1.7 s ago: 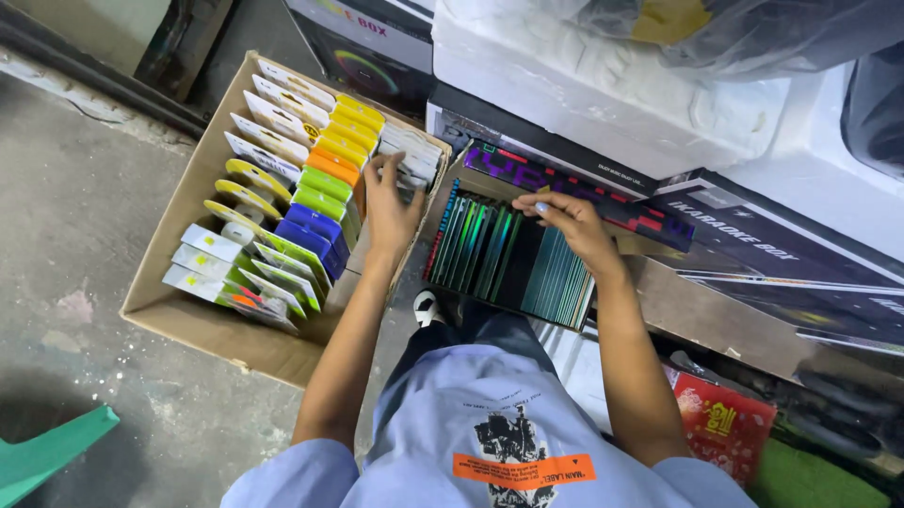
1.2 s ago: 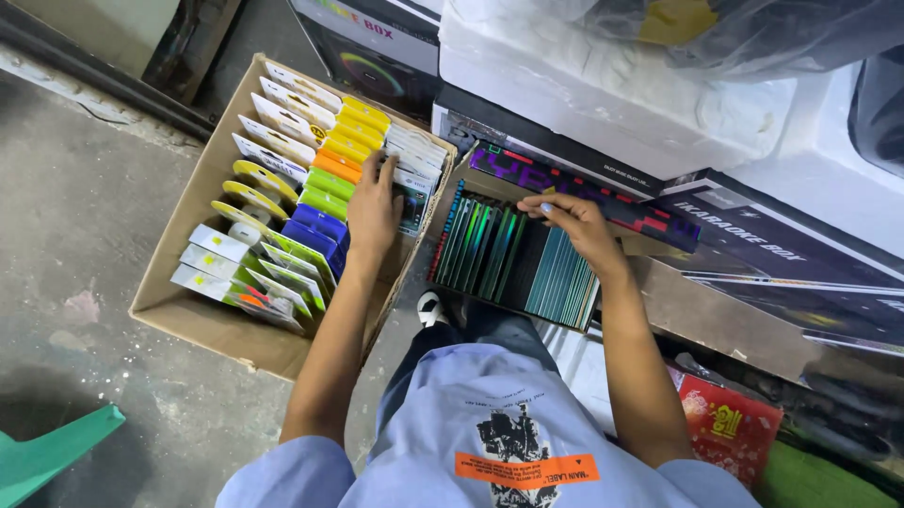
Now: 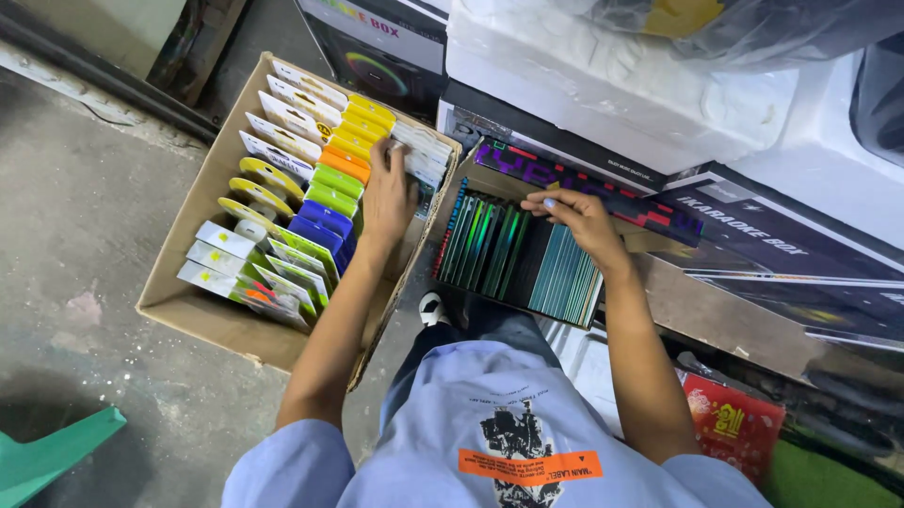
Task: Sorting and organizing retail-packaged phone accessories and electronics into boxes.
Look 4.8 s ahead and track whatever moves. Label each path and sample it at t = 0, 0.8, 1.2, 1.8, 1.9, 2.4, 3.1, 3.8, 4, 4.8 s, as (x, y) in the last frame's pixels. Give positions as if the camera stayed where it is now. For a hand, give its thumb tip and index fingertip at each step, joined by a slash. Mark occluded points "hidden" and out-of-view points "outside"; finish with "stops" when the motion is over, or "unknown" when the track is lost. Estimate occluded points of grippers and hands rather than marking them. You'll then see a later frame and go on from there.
white-edged screen protector pack: hidden hidden hidden (470, 237) (479, 231) (498, 253) (433, 205) (396, 186) (401, 189) (416, 195)
left hand: (415, 188)/(404, 145) (492, 271)/(456, 237) (478, 247)/(463, 227) (459, 252)/(457, 245) (452, 252)/(451, 237) (486, 257)/(466, 218) (486, 225)/(406, 155) (432, 193)/(368, 153) (436, 196)/(381, 158) (420, 213)/(406, 162)
right hand: (548, 204)/(531, 197) (543, 207)/(527, 198) (544, 206)/(529, 200) (543, 206)/(527, 198) (542, 206)/(528, 198) (534, 219)/(527, 185) (555, 199)/(538, 190) stops

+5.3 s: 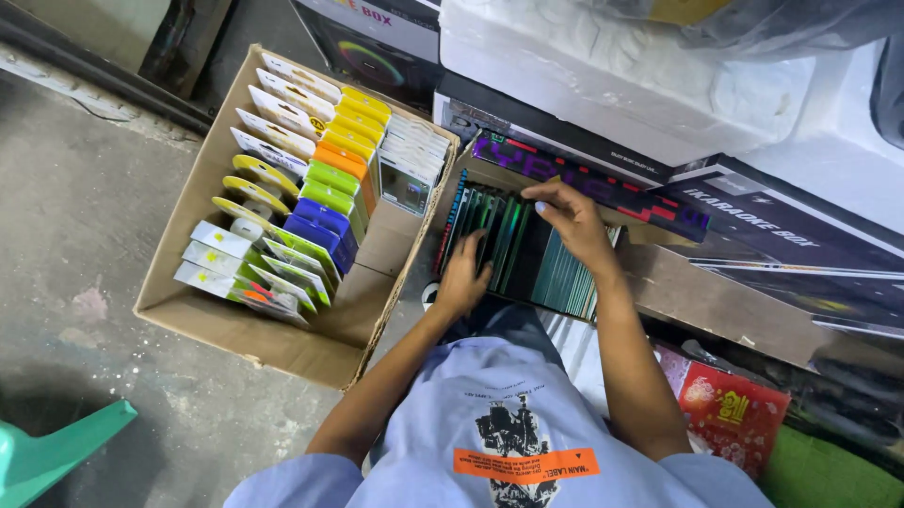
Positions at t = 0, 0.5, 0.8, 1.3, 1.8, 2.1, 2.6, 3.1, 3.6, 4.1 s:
holographic screen protector pack: hidden hidden hidden (486, 226) (504, 255) (514, 254) (410, 212) (394, 178) (410, 192) (400, 192)
left hand: (489, 266)/(482, 227) (493, 262)/(453, 227) (481, 246)/(469, 219) (465, 249)/(467, 236) (498, 270)/(471, 223) (525, 298)/(473, 218) (460, 242)/(362, 181) (433, 199)/(356, 150) (417, 201)/(402, 161) (465, 224)/(466, 196)
right hand: (537, 209)/(527, 194) (534, 209)/(525, 197) (536, 209)/(525, 198) (537, 209)/(527, 194) (531, 219)/(526, 184) (532, 221)/(530, 185) (556, 201)/(540, 194) (555, 201)/(539, 196) (555, 199)/(539, 193) (541, 218)/(529, 197)

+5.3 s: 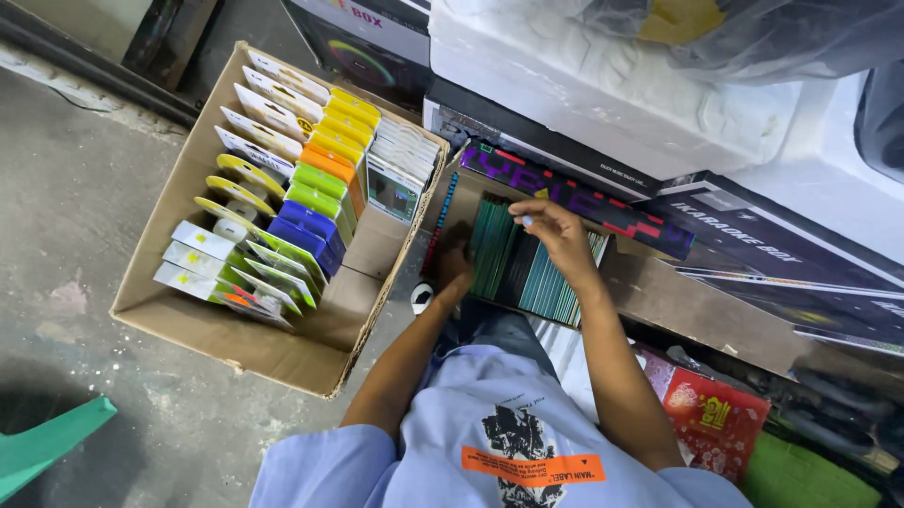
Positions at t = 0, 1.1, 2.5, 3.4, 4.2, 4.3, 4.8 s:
dark screen protector pack: hidden (387, 156) (404, 191) stops
left hand: (475, 247)/(470, 239) (343, 192)/(339, 178) (411, 198)/(378, 158) (487, 250)/(478, 222) (509, 196)/(497, 175) (512, 199)/(492, 179) (491, 230)/(489, 218)
right hand: (526, 222)/(515, 207) (510, 198)/(495, 192) (504, 203)/(491, 194) (505, 208)/(495, 197) (517, 192)/(505, 182) (519, 195)/(506, 184) (523, 197)/(511, 188)

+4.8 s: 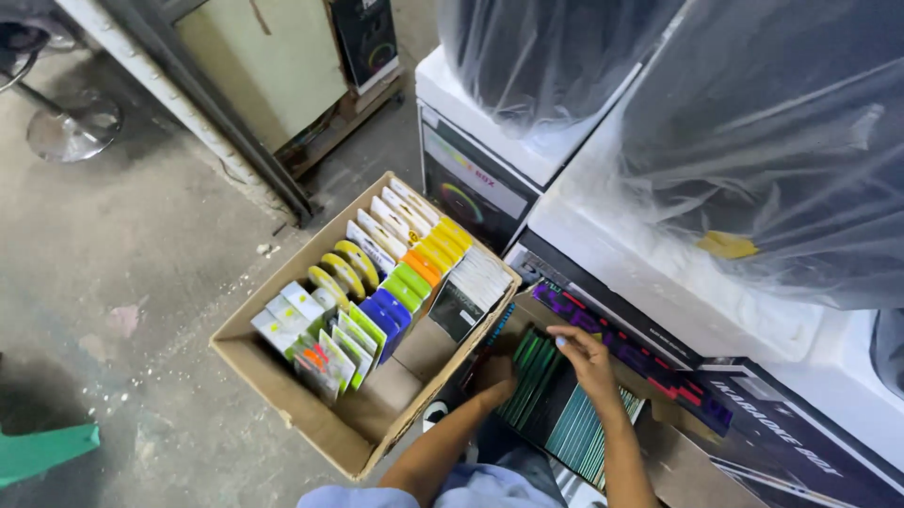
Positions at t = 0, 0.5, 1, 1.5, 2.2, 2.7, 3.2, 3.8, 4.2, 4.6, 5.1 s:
white and teal screen protector pack: hidden (513, 401) (508, 402) (434, 296) (455, 321) (454, 321) (448, 316) (439, 310) stops
left hand: (514, 364)/(515, 352) (497, 381)/(506, 369) (538, 425)/(499, 351) (466, 307)/(392, 251) (476, 334)/(444, 292) (464, 344)/(448, 297) (466, 328)/(466, 295) (497, 394)/(476, 358) (512, 376)/(513, 380) (519, 367)/(522, 376) (498, 370)/(493, 375)
right hand: (559, 341)/(550, 330) (554, 362)/(550, 328) (564, 350)/(553, 326) (576, 351)/(559, 338) (568, 364)/(553, 351) (562, 364)/(548, 353) (553, 364)/(542, 350) (550, 364)/(538, 355) (544, 373)/(536, 353) (550, 365)/(539, 353) (560, 356)/(543, 343)

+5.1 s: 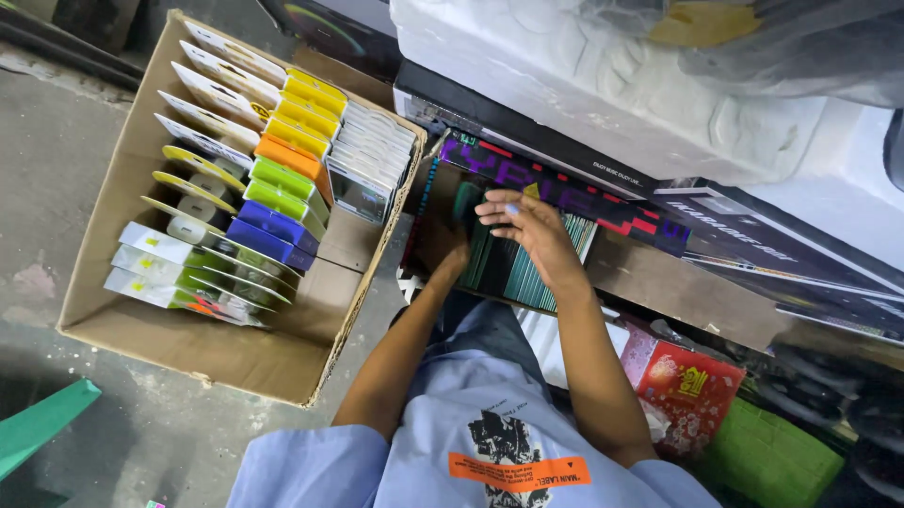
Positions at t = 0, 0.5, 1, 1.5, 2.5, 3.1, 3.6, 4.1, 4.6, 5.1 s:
privacy screen protector pack: hidden (469, 230) (462, 248) (297, 235) (381, 191) (381, 196) (390, 193) (371, 186) stops
left hand: (463, 223)/(460, 228) (474, 229)/(477, 224) (430, 257)/(436, 236) (321, 251)/(253, 179) (410, 219)/(333, 173) (388, 202)/(363, 190) (373, 180)/(387, 180) (431, 237)/(417, 214) (479, 257)/(467, 233) (487, 266)/(479, 250)
right hand: (512, 208)/(490, 196) (505, 204)/(482, 202) (534, 232)/(519, 195) (502, 219)/(482, 200) (507, 215)/(490, 201) (507, 211)/(490, 198) (506, 211)/(490, 196) (496, 227)/(480, 200) (478, 201)/(459, 192) (469, 202)/(438, 171)

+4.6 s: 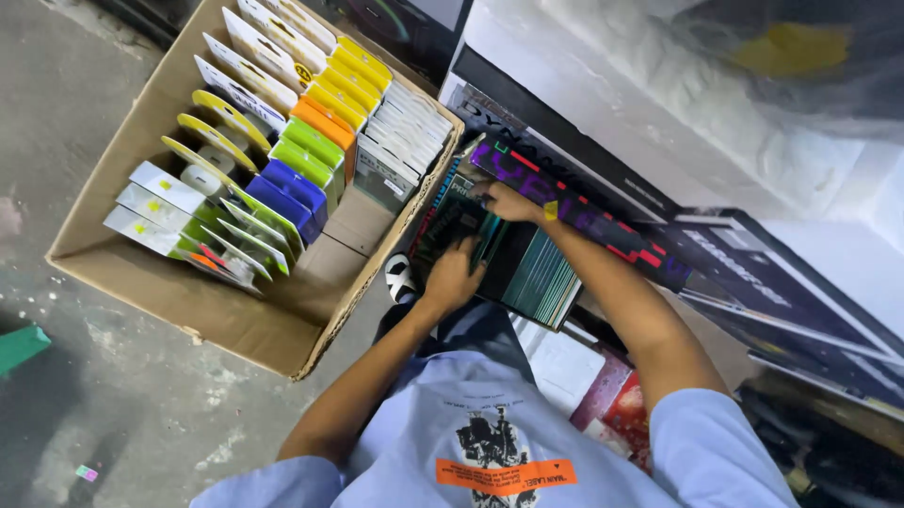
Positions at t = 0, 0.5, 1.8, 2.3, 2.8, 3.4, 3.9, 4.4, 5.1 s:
glossy white-topped screen protector pack: hidden hidden (458, 198) (452, 234) (404, 157) (391, 175) (383, 169) (361, 164) (361, 164)
left hand: (483, 263)/(476, 238) (488, 273)/(480, 256) (463, 216)/(449, 188) (433, 229)/(430, 212) (357, 149)/(359, 130) (396, 185)/(359, 169) (418, 179)/(363, 154) (424, 223)/(423, 209) (467, 192)/(443, 159)
right hand: (485, 207)/(469, 194) (477, 206)/(453, 170) (470, 193)/(470, 187) (454, 225)/(431, 208) (461, 161)/(433, 143) (422, 180)/(411, 159) (423, 183)/(399, 155) (470, 208)/(464, 209) (469, 181)/(457, 161)

